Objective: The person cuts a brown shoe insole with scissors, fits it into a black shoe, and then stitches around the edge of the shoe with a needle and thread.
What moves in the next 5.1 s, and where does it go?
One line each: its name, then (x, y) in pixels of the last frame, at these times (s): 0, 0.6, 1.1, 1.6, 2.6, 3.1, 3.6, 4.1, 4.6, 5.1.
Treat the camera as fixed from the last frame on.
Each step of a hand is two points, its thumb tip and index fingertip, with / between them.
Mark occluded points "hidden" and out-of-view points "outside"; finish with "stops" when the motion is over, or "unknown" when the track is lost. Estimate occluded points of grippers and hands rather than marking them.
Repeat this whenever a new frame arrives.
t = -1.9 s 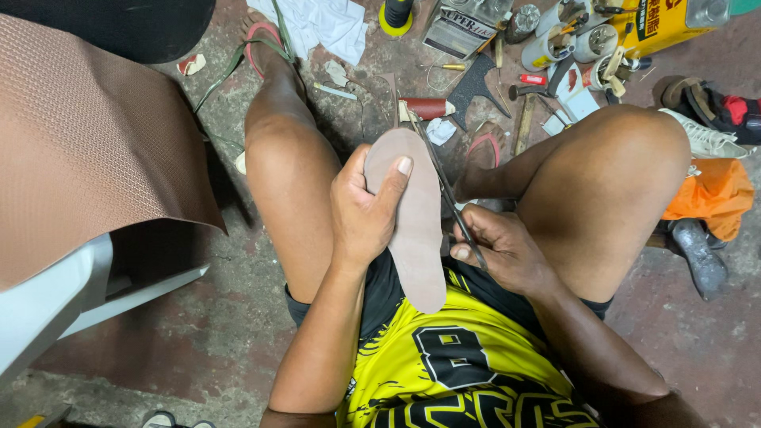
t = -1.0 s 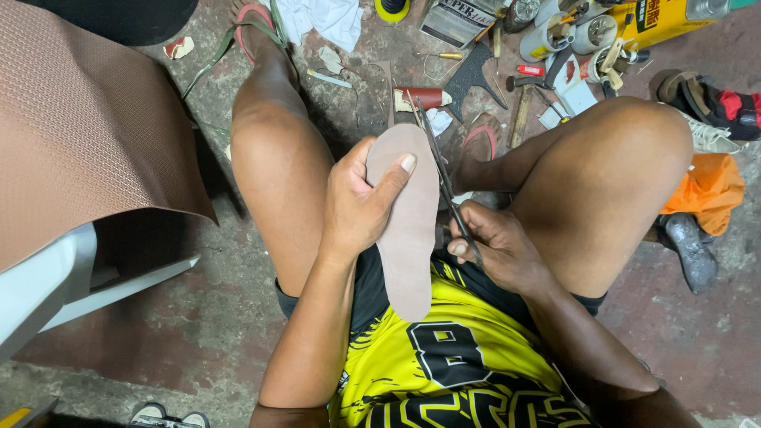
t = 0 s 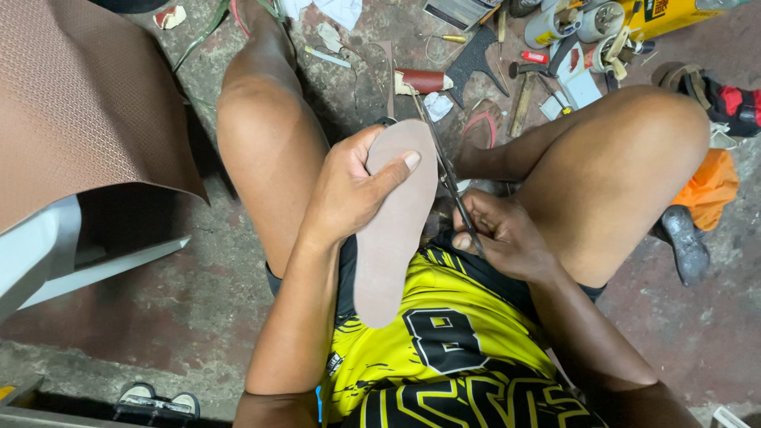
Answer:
light brown shoe insole: (394, 221) (386, 228) (358, 189) (356, 193) (350, 180) (338, 185) (337, 176) (327, 177) (326, 165) (311, 160)
black metal scissors: (448, 178) (453, 176) (459, 158) (454, 160) (448, 171) (452, 176) stops
left hand: (417, 161)/(417, 151) (419, 166)/(413, 167) (365, 170)/(385, 145) (406, 163)/(426, 184) (421, 154)/(426, 163) (424, 161)/(421, 146) (427, 156)/(428, 159) (430, 160)/(427, 148) (429, 163)/(430, 170) (421, 162)/(422, 167)
right hand: (449, 239)/(466, 232) (457, 237)/(476, 229) (458, 228)/(469, 220) (446, 226)/(461, 219) (442, 233)/(455, 230) (453, 239)/(464, 230) (447, 238)/(457, 231) (454, 242)/(459, 223) (458, 236)/(455, 220) (453, 242)/(461, 231)

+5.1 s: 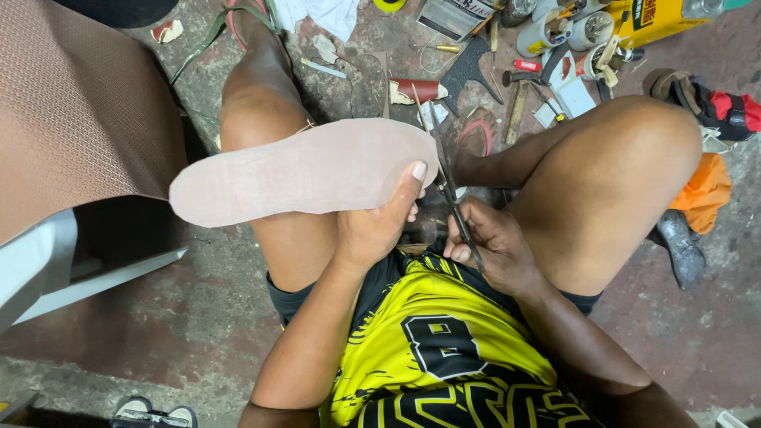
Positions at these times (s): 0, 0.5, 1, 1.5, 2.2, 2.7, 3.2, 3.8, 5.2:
light brown shoe insole: (309, 171) (311, 164) (301, 124) (305, 141) (314, 127) (308, 122) (315, 122) (307, 117) (343, 119)
left hand: (417, 172)/(419, 176) (424, 183)/(420, 187) (400, 162)/(396, 152) (405, 171)/(393, 157) (409, 172)/(401, 161) (405, 170)/(397, 157) (404, 166)/(396, 153) (397, 164)/(388, 151) (411, 181)/(403, 156)

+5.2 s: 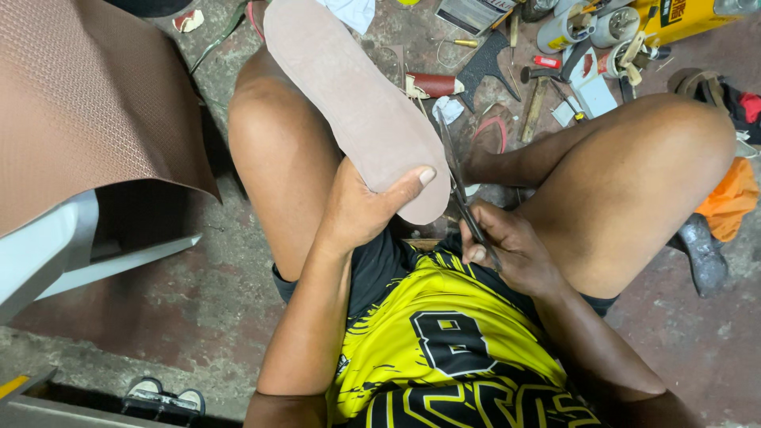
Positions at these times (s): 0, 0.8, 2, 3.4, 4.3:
light brown shoe insole: (360, 111) (371, 108) (385, 113) outside outside
black metal scissors: (459, 193) (456, 196) (456, 196) (476, 80) (448, 92)
left hand: (426, 175)/(419, 150) (421, 162)/(416, 147) (427, 172)/(423, 155) outside outside
right hand: (463, 251)/(472, 244) (456, 253)/(459, 234) (466, 253)/(459, 235) (485, 185)/(466, 167) (459, 158)/(447, 153)

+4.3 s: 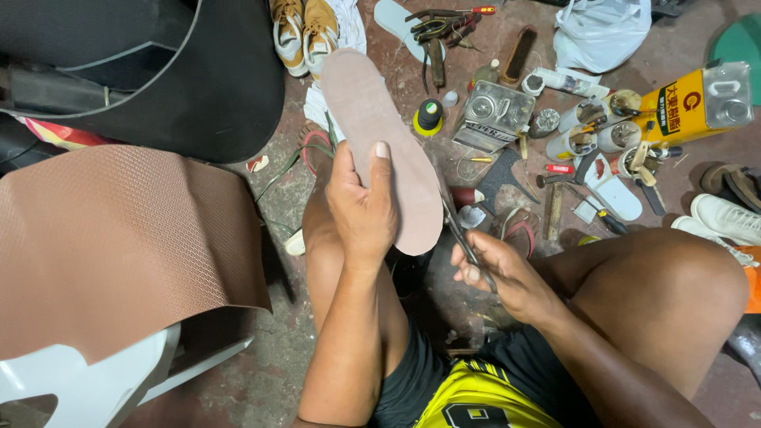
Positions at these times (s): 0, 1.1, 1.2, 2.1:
light brown shoe insole: (384, 150) (374, 153) (375, 153) (402, 162)
left hand: (381, 146)/(379, 147) (390, 151)/(376, 135) (391, 152)/(377, 133) (414, 167)/(400, 145)

